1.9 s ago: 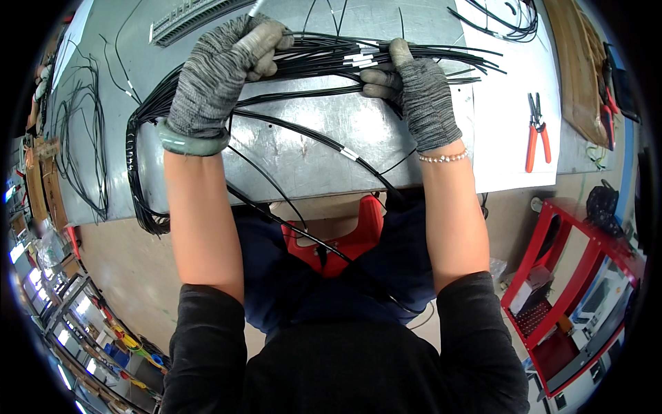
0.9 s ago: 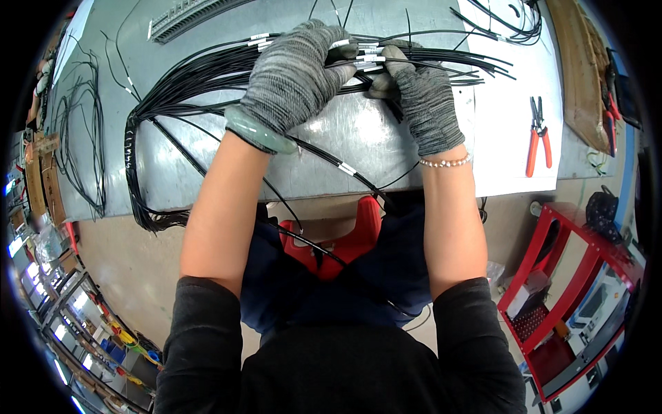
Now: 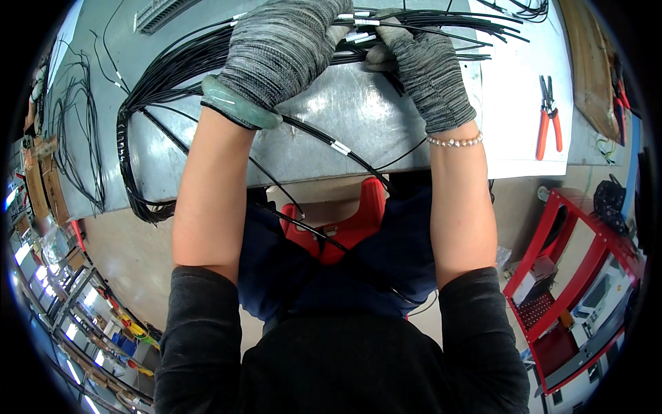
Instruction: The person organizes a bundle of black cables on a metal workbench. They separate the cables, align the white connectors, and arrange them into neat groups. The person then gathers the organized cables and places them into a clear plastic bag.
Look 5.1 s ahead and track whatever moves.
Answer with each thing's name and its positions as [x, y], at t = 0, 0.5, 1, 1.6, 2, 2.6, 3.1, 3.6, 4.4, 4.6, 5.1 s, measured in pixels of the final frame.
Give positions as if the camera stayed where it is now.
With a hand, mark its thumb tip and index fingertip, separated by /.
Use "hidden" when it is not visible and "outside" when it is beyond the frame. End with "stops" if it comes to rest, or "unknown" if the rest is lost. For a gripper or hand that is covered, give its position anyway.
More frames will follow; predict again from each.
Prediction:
bundle of black cables with white labels: [316, 39] [312, 39] [311, 40] [313, 41] [312, 40] [304, 39] [300, 38] [297, 33] [299, 28] stops
left hand: [341, 27]/[340, 12] [347, 30]/[336, 10] [353, 40]/[343, 9] [336, 33]/[341, 14] [334, 18]/outside [331, 16]/[324, 5] [326, 35]/[320, 0] [328, 16]/outside [329, 18]/outside [331, 16]/outside [330, 11]/outside
right hand: [376, 23]/[374, 50] [379, 16]/[378, 48] [377, 19]/[376, 37] [378, 11]/[378, 45] [382, 10]/[375, 37] [384, 15]/[375, 31] [383, 15]/[376, 27] [384, 14]/[378, 24] [350, 20]/[359, 34] [354, 15]/[356, 31] [354, 19]/[349, 31]

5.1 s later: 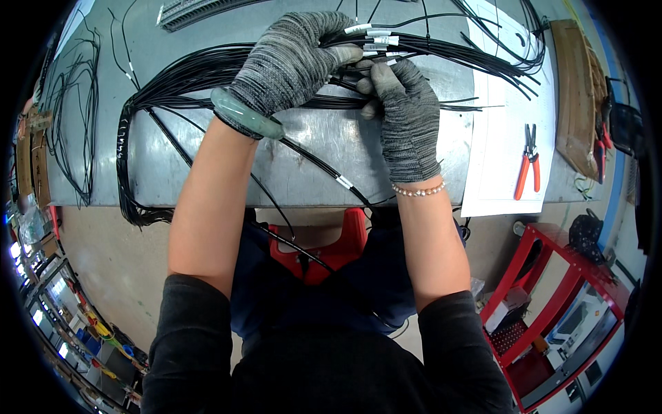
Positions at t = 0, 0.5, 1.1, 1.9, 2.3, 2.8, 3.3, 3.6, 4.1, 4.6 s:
bundle of black cables with white labels: [325, 58] [320, 59] [319, 57] [319, 57] [318, 58] [319, 59] [318, 61] [319, 60] [321, 59] [310, 64]
left hand: [355, 53]/[346, 34] [359, 55]/[350, 38] [358, 44]/[356, 27] [364, 43]/[351, 33] [366, 46]/[358, 37] [367, 43]/[364, 34] [362, 46]/[359, 35] [364, 45]/[358, 33] [365, 48]/[359, 36] [353, 33]/[357, 25]
right hand: [376, 66]/[368, 74] [367, 64]/[368, 73] [371, 69]/[365, 79] [352, 70]/[354, 75] [361, 66]/[353, 74] [363, 58]/[360, 70] [359, 61]/[359, 78] [359, 64]/[360, 73] [361, 64]/[355, 77] [389, 61]/[360, 54]

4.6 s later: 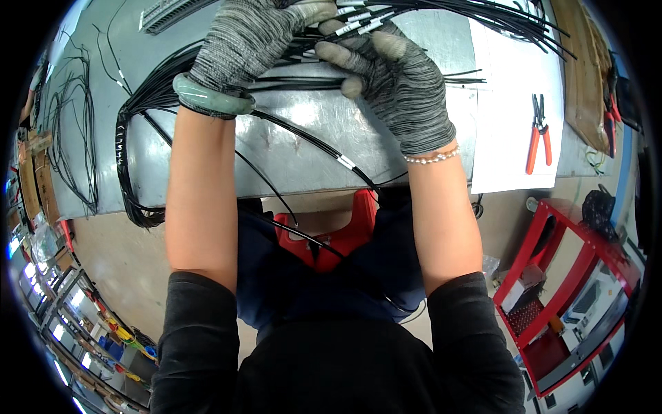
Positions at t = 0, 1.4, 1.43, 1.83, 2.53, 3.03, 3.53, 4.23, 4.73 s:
bundle of black cables with white labels: [295, 43] [293, 26] [296, 28] [302, 35] stops
right hand: [379, 32]/[348, 28] [378, 8]/[362, 22] [380, 6]/[363, 21] [362, 9]/[361, 29] [345, 28]/[352, 35] [341, 25]/[352, 37] [343, 31]/[351, 38] [348, 22]/[347, 33] [344, 26]/[347, 37]

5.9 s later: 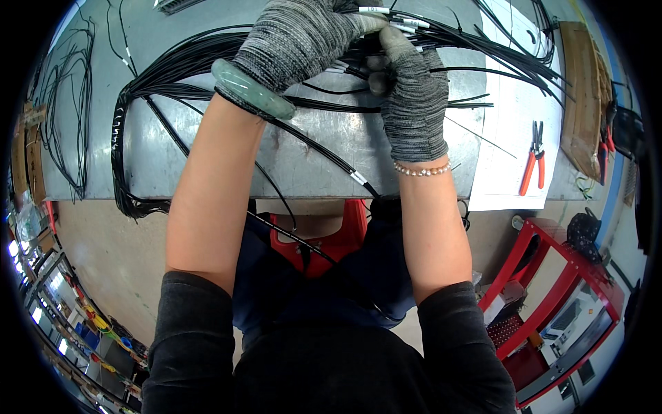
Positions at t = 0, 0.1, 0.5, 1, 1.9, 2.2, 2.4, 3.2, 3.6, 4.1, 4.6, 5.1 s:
right hand: [385, 38]/[376, 48] [391, 30]/[377, 47] [378, 38]/[381, 57] [373, 44]/[378, 57] [371, 61]/[383, 36] [381, 44]/[383, 49] [390, 36]/[379, 49] [383, 48]/[380, 55] [386, 45]/[380, 52] [392, 37]/[381, 45] [389, 39]/[375, 47] [388, 39]/[376, 52]

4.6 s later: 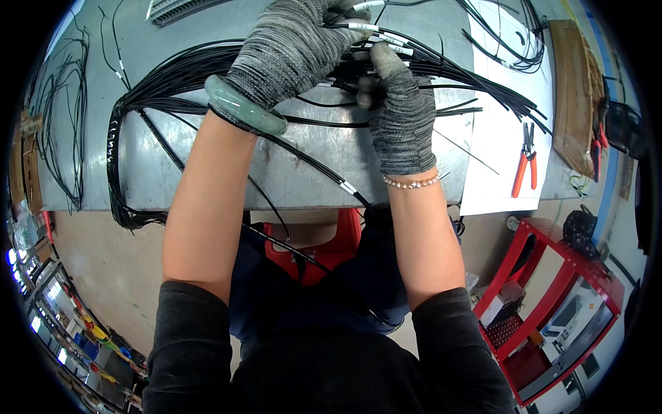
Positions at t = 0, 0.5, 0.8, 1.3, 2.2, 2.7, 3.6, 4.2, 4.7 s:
bundle of black cables with white labels: [325, 59] [322, 61] [323, 61] [324, 58] [332, 66] [329, 64] [328, 68] [309, 77] [225, 82]
left hand: [365, 31]/[354, 14] [366, 37]/[356, 12] [369, 33]/[355, 17] [360, 40]/[361, 18] [368, 45]/[371, 19] [380, 65]/[373, 36] [366, 25]/[359, 5] [339, 39]/[333, 26] [294, 209]/[297, 188]
right hand: [373, 49]/[360, 57] [372, 49]/[361, 62] [371, 52]/[359, 61] [380, 51]/[372, 62] [383, 62]/[366, 64] [393, 63]/[377, 60] [396, 76]/[378, 92] [389, 81]/[374, 76] [386, 158]/[375, 152]

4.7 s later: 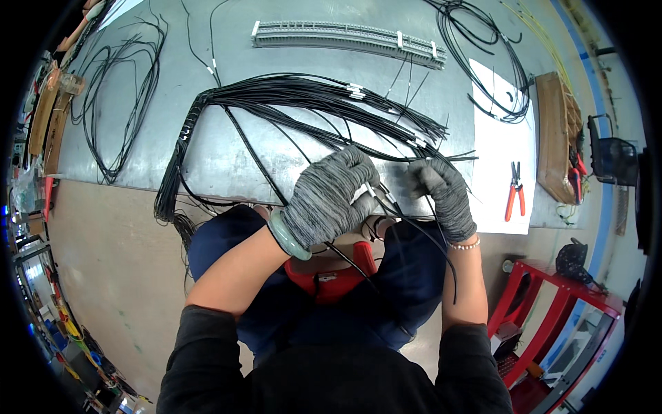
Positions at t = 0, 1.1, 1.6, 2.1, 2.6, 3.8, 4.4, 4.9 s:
bundle of black cables with white labels: [329, 103] [335, 103] [337, 99] [329, 97] [332, 102] [331, 109] [322, 107] [297, 106]
left hand: [368, 194]/[374, 179] [376, 160]/[378, 148] [336, 121]/[337, 109] [380, 145]/[379, 139] [374, 119]/[381, 128] [373, 138]/[373, 134] [379, 148]/[380, 135] [395, 129]/[404, 122]
right hand: [423, 172]/[414, 170] [416, 149]/[420, 134] [408, 137]/[413, 122] [416, 137]/[420, 122] [407, 157]/[409, 147] [425, 100]/[414, 111] [434, 79]/[412, 82] [408, 126]/[400, 107]

